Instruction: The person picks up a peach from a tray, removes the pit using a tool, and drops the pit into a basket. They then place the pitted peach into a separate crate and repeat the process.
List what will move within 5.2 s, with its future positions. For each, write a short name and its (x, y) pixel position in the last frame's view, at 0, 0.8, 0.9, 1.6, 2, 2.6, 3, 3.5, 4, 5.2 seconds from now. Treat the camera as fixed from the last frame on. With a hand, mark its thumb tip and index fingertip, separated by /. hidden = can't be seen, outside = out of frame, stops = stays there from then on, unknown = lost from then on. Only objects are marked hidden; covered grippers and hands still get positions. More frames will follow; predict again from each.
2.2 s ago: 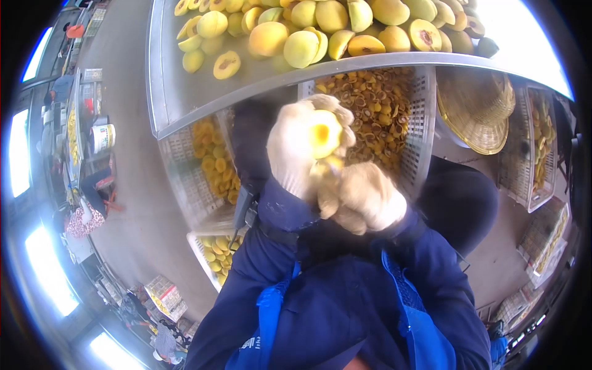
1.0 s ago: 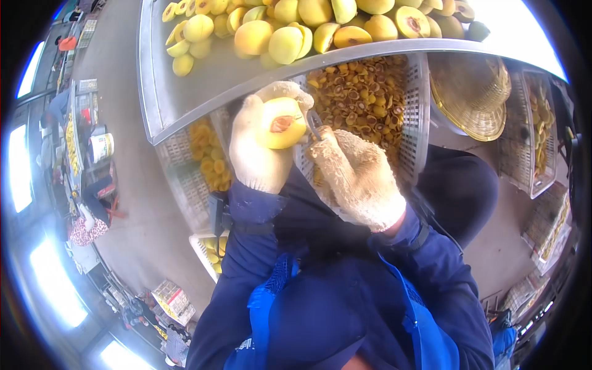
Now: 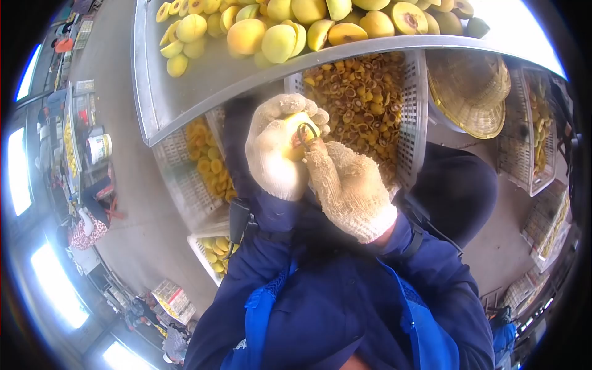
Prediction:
metal loop pitting tool: (307, 135) (311, 145) (315, 147) (341, 134) (331, 128) (323, 113) (317, 117) (308, 127) (309, 126) (308, 138)
yellow peach half: (298, 132) (305, 136) (311, 135) hidden hidden hidden hidden hidden hidden hidden
large orange-yellow peach half: (246, 36) (246, 36) (246, 36) (246, 36) (246, 36) (250, 66) (245, 60) (280, 103) (296, 125) (315, 127)
left hand: (282, 120)/(295, 100) (283, 126)/(306, 116) (290, 116)/(315, 111) (233, 58)/(223, 23) (234, 63)/(218, 41) (257, 68)/(227, 52) (228, 51)/(233, 43) (234, 82)/(278, 63) (260, 97)/(301, 88) (310, 94)/(326, 118)
right hand: (312, 170)/(302, 146) (315, 159)/(317, 200) (331, 155)/(325, 194) (352, 135)/(329, 157) (340, 135)/(320, 167) (328, 126)/(315, 155) (323, 130)/(311, 160) (317, 167)/(304, 147) (314, 162)/(301, 137) (317, 141)/(313, 182)

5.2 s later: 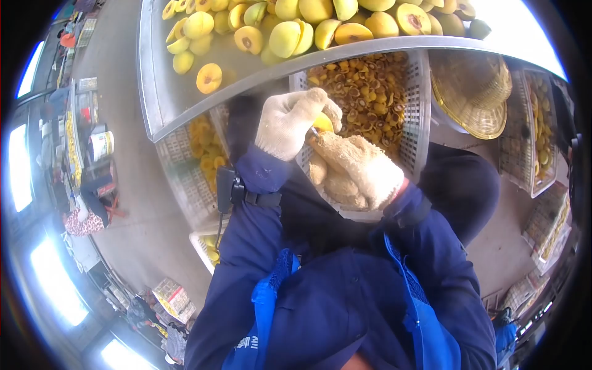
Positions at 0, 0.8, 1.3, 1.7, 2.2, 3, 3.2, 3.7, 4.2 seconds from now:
metal loop pitting tool: (314, 133) (320, 147) (372, 124) (354, 116) (311, 126) (310, 138) (325, 153) (356, 109) (308, 112)
large orange-yellow peach half: (321, 123) (327, 131) (234, 127) hidden hidden hidden hidden hidden hidden
small yellow peach half: (209, 78) (209, 78) (209, 78) (212, 74) (292, 126) (307, 127) (314, 129) (188, 144) hidden
greenish-yellow peach half: (183, 62) (183, 62) (183, 62) (183, 62) (183, 62) (183, 62) (183, 62) (183, 62) (220, 88)
left hand: (317, 90)/(332, 114) (308, 95)/(336, 118) (228, 126)/(238, 111) (216, 73)/(210, 65) (266, 104)/(291, 91) (300, 116)/(319, 105) (286, 106)/(325, 106) (168, 88)/(156, 83) (181, 85)/(215, 61)
right hand: (324, 136)/(319, 177) (343, 147)/(318, 158) (374, 121)/(356, 137) (351, 128)/(337, 154) (311, 156)/(304, 139) (323, 143)/(320, 186) (360, 155)/(345, 189) (371, 117)/(345, 134) (317, 133)/(306, 152)

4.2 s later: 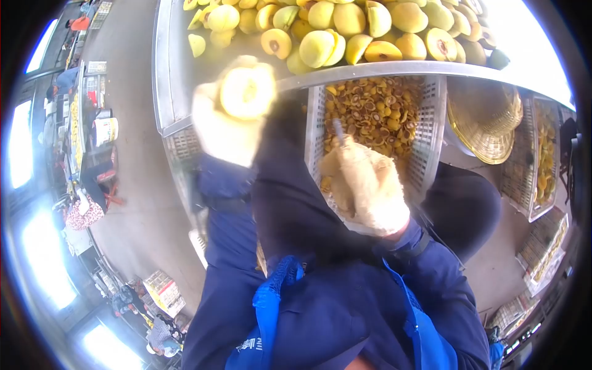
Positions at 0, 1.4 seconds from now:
metal loop pitting tool: (339, 129) (371, 154)
greenish-yellow peach half: (247, 91) (345, 135)
left hand: (206, 83)/(243, 62) (336, 100)/(368, 108)
right hand: (347, 152)/(331, 168) (392, 157)/(368, 174)

